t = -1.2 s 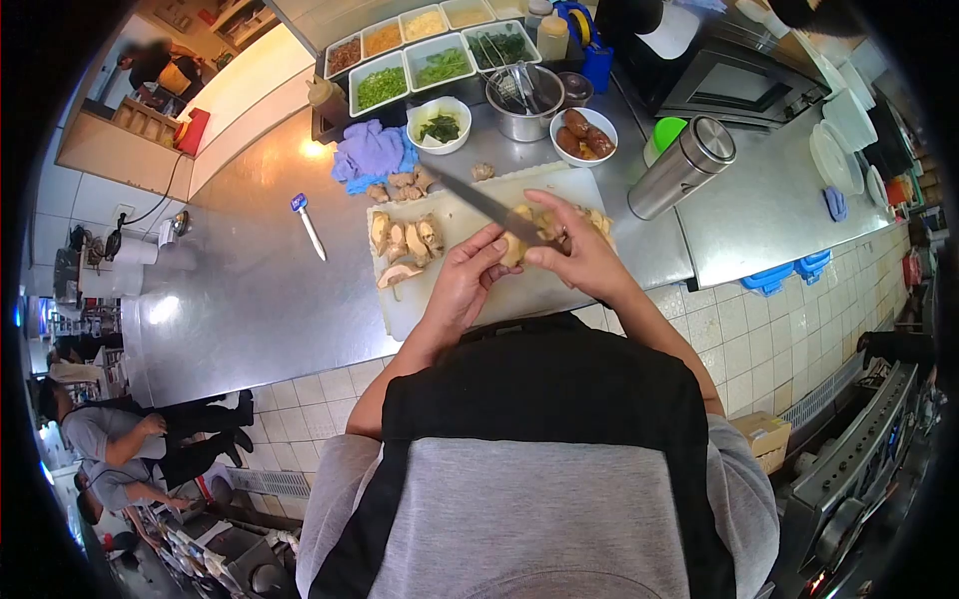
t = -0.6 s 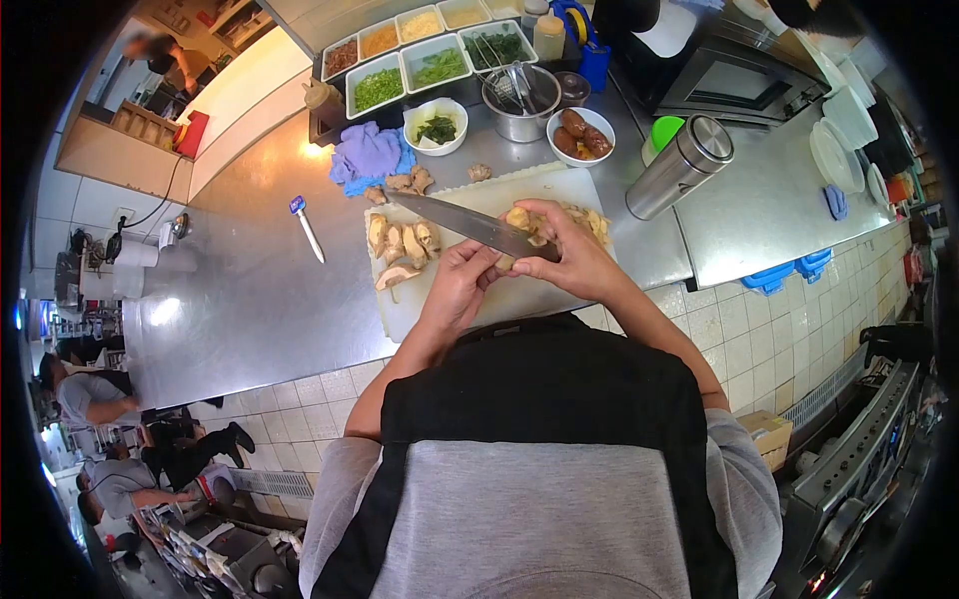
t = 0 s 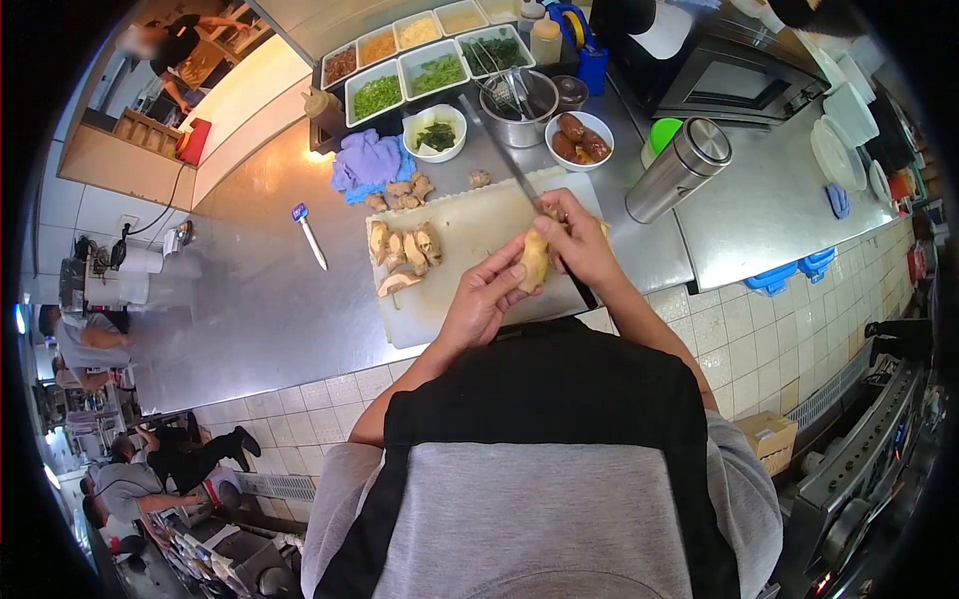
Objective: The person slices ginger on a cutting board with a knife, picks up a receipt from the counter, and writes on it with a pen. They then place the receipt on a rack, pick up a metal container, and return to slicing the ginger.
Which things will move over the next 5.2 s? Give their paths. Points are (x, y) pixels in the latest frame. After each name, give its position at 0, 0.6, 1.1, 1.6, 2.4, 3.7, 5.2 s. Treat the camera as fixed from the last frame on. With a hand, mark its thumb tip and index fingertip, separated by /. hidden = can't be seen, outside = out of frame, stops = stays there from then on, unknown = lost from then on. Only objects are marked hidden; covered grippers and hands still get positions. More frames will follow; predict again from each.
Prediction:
large kitchen knife with black handle: (524, 187) (534, 204) (487, 242) (495, 238) (499, 227) (481, 260) (491, 231)
partly peeled piece of ginger: (533, 258) (528, 258) (511, 245) (522, 245) (527, 250) (493, 240) (491, 243)
left hand: (519, 263)/(529, 240) (512, 262)/(521, 240) (495, 256)/(507, 239) (510, 260)/(525, 251) (520, 263)/(533, 249) (490, 252)/(471, 222) (483, 251)/(473, 207)
right hand: (531, 231)/(534, 205) (532, 227)/(535, 207) (520, 283)/(525, 211) (528, 278)/(533, 220) (524, 266)/(536, 220) (514, 300)/(523, 236) (514, 271)/(517, 224)

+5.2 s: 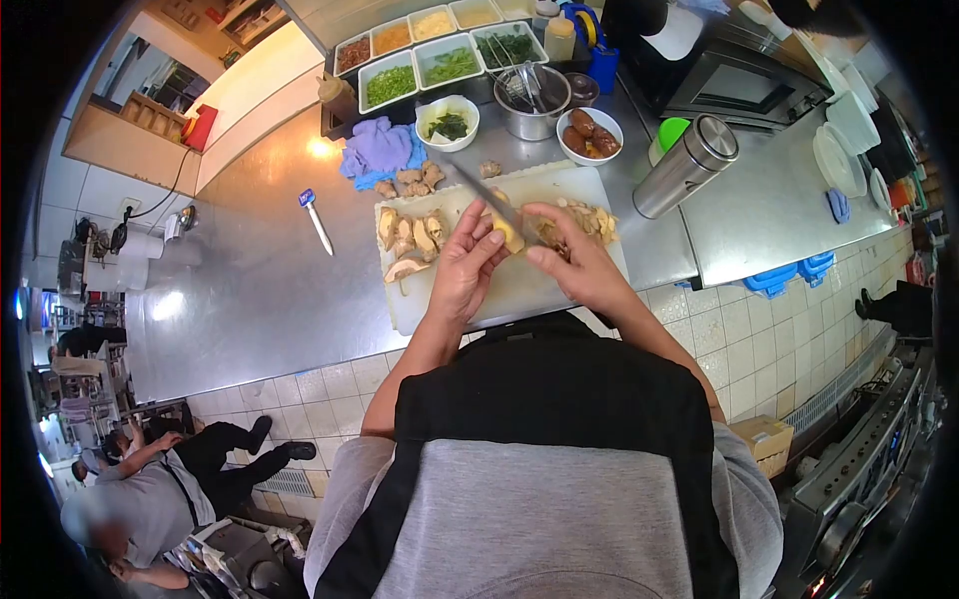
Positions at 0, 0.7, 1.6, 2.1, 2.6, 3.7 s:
large kitchen knife with black handle: (506, 214) (490, 214) (513, 207) (505, 214) (544, 207) (491, 234)
partly peeled piece of ginger: (505, 228) (512, 222) (533, 251) (533, 256) (542, 258) (522, 232)
left hand: (498, 235)/(487, 192) (502, 237)/(505, 202) (517, 248)/(527, 227) (520, 249)/(530, 228) (527, 259)/(534, 230) (505, 247)/(518, 225)
right hand: (529, 254)/(532, 210) (522, 260)/(532, 203) (533, 257)/(540, 204) (530, 256)/(539, 209) (540, 230)/(543, 211) (521, 274)/(535, 204)

